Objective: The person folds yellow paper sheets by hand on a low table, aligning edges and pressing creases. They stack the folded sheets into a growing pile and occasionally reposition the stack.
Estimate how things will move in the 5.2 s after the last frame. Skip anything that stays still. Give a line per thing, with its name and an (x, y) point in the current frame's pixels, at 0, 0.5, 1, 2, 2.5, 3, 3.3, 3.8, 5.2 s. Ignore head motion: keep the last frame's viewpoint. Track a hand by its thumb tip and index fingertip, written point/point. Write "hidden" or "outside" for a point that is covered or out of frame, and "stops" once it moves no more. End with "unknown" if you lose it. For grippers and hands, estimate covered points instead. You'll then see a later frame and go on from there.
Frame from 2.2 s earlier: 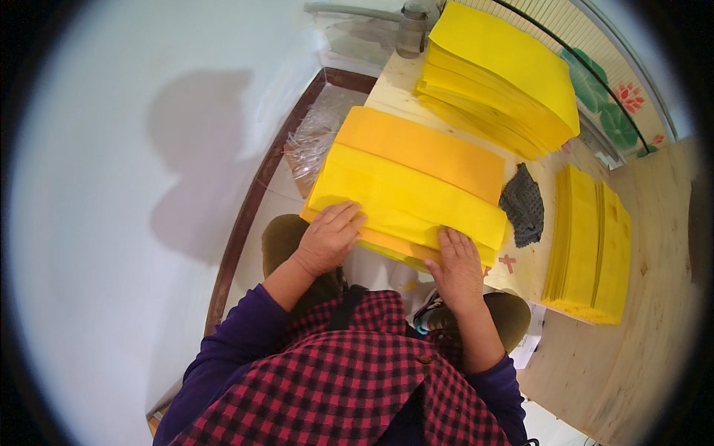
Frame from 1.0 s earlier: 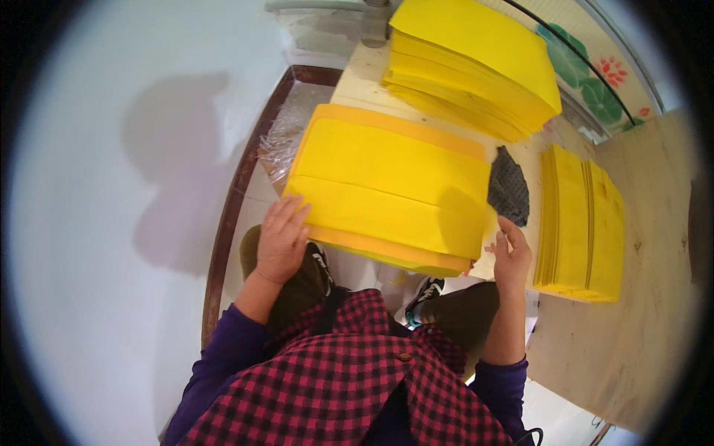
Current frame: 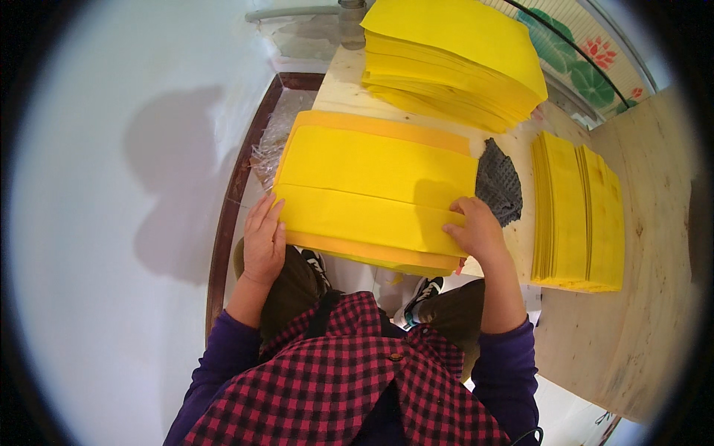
left hand: (279, 224)/(281, 202) (300, 222)/(302, 198) (323, 227)/(323, 201) (360, 221)/(360, 188) stops
right hand: (449, 227)/(456, 209) (449, 228)/(458, 223) (449, 227)/(458, 221) (386, 239)/(405, 202) (370, 233)/(408, 200) (402, 235)/(443, 209) (446, 222)/(472, 199) (466, 198)/(474, 192) (465, 191)/(464, 180)

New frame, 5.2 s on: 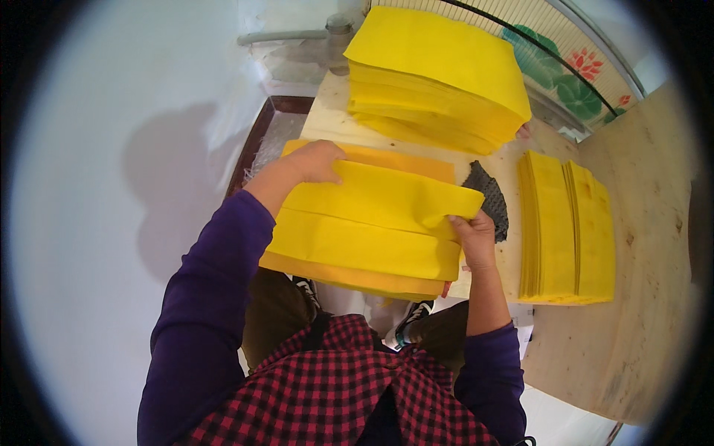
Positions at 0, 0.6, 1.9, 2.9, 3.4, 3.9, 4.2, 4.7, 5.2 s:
folded yellow paper sheets: (366, 221) (361, 228) (360, 231) (354, 233) (352, 231) (355, 233) (359, 234) (360, 231) (355, 229)
left hand: (336, 183)/(343, 157) (319, 185)/(321, 183) (310, 225)/(318, 213) (310, 238)/(319, 215) (330, 251)/(316, 217) (335, 244)/(322, 207) (333, 239)/(322, 204) (264, 195)/(266, 184) (251, 190)/(264, 183)
right hand: (450, 215)/(448, 205) (447, 207)/(447, 200) (458, 223)/(446, 216) (376, 250)/(388, 219) (373, 256)/(387, 221) (370, 256)/(383, 221) (457, 221)/(466, 203) (477, 213)/(469, 206) (460, 218)/(454, 210)

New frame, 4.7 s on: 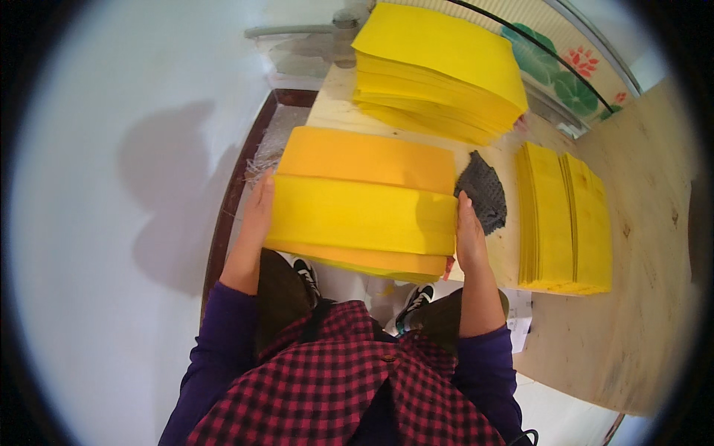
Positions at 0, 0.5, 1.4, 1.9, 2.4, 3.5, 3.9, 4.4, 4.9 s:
left hand: (271, 179)/(272, 170) (257, 174)/(270, 169) (271, 177)/(274, 170) (326, 206)/(315, 175) (327, 209)/(315, 177) (321, 205)/(298, 177) (320, 205)/(297, 178) (316, 202)/(297, 174) (288, 210)/(281, 187)
right hand: (477, 199)/(468, 194) (460, 203)/(454, 197) (466, 201)/(471, 192) (342, 232)/(367, 194) (364, 220)/(397, 189) (367, 213)/(399, 185) (386, 211)/(416, 186) (426, 197)/(433, 184) (433, 189)/(435, 176)

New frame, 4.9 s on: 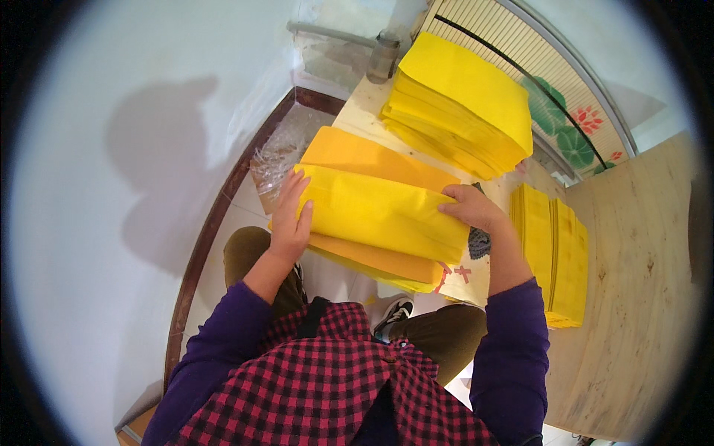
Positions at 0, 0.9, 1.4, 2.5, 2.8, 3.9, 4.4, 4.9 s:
folded yellow paper sheets: (379, 212) (451, 300) (542, 279) (547, 254) (549, 257) (544, 254) (546, 254) (546, 261)
left hand: (309, 202)/(307, 180) (400, 249)/(410, 242) (510, 224)/(511, 220) (521, 203)/(524, 200) (527, 202)/(527, 193) (521, 229)/(513, 210) (520, 227)/(513, 205) (537, 255)/(545, 244)
right hand: (440, 209)/(442, 199) (471, 339)/(474, 334) (524, 332)/(532, 324) (534, 306)/(539, 301) (535, 306)/(538, 302) (524, 308)/(537, 300) (516, 308)/(534, 301) (502, 305)/(524, 296)

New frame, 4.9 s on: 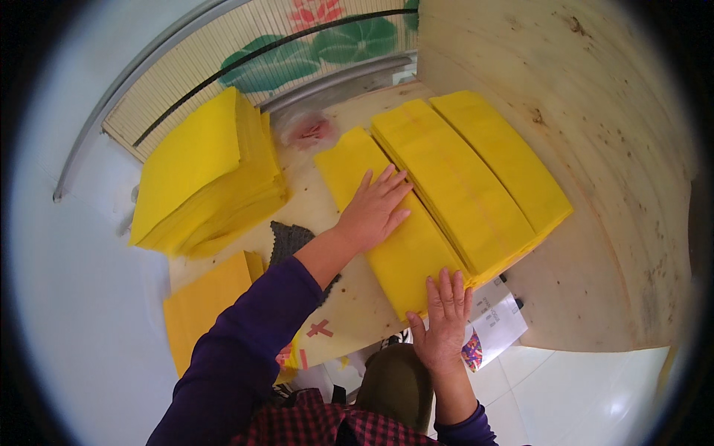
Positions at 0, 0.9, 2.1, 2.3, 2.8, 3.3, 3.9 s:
folded yellow paper sheets: (393, 229) (385, 216) (382, 226) (381, 221) (375, 226) (382, 218) (388, 223)
left hand: (407, 211)/(409, 184) (403, 215)/(406, 190) (369, 159)/(363, 145) (363, 155)/(359, 137) (212, 295)/(211, 260) (165, 388)/(156, 372) (217, 393)/(204, 377)
right hand: (409, 315)/(431, 280) (373, 273)/(406, 224) (379, 274)/(416, 231) (378, 271)/(416, 231) (356, 258)/(369, 212) (353, 227)/(348, 195) (293, 336)/(295, 323)

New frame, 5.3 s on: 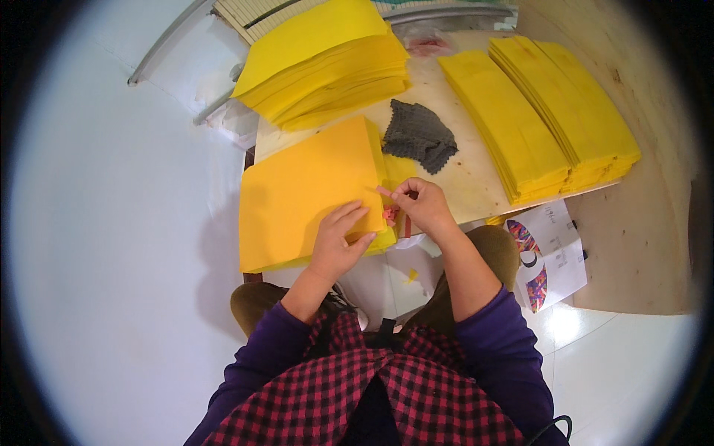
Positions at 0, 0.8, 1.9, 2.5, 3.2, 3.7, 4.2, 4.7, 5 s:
orange-topped yellow paper sheets: (309, 195) (308, 192) (309, 200) (315, 188) (310, 185) (317, 180) (317, 179) (322, 182) (323, 175)
small red paper strip: (385, 192) (410, 189) hidden hidden hidden hidden hidden hidden hidden
left hand: (372, 236)/(364, 210) (355, 219)/(358, 211) (367, 228)/(363, 213) (282, 232)/(278, 236) (287, 222)/(285, 222) (296, 211)/(293, 215) (303, 216)/(296, 202) (296, 203)/(295, 190) (294, 197)/(295, 187)
right hand: (395, 191)/(397, 199) (414, 190)/(419, 192) (382, 216)/(378, 209) (386, 190)/(387, 193) (333, 222)/(333, 212) (324, 206)/(327, 197) (322, 200)/(324, 192) (325, 192)/(325, 181) (324, 181)/(322, 172)

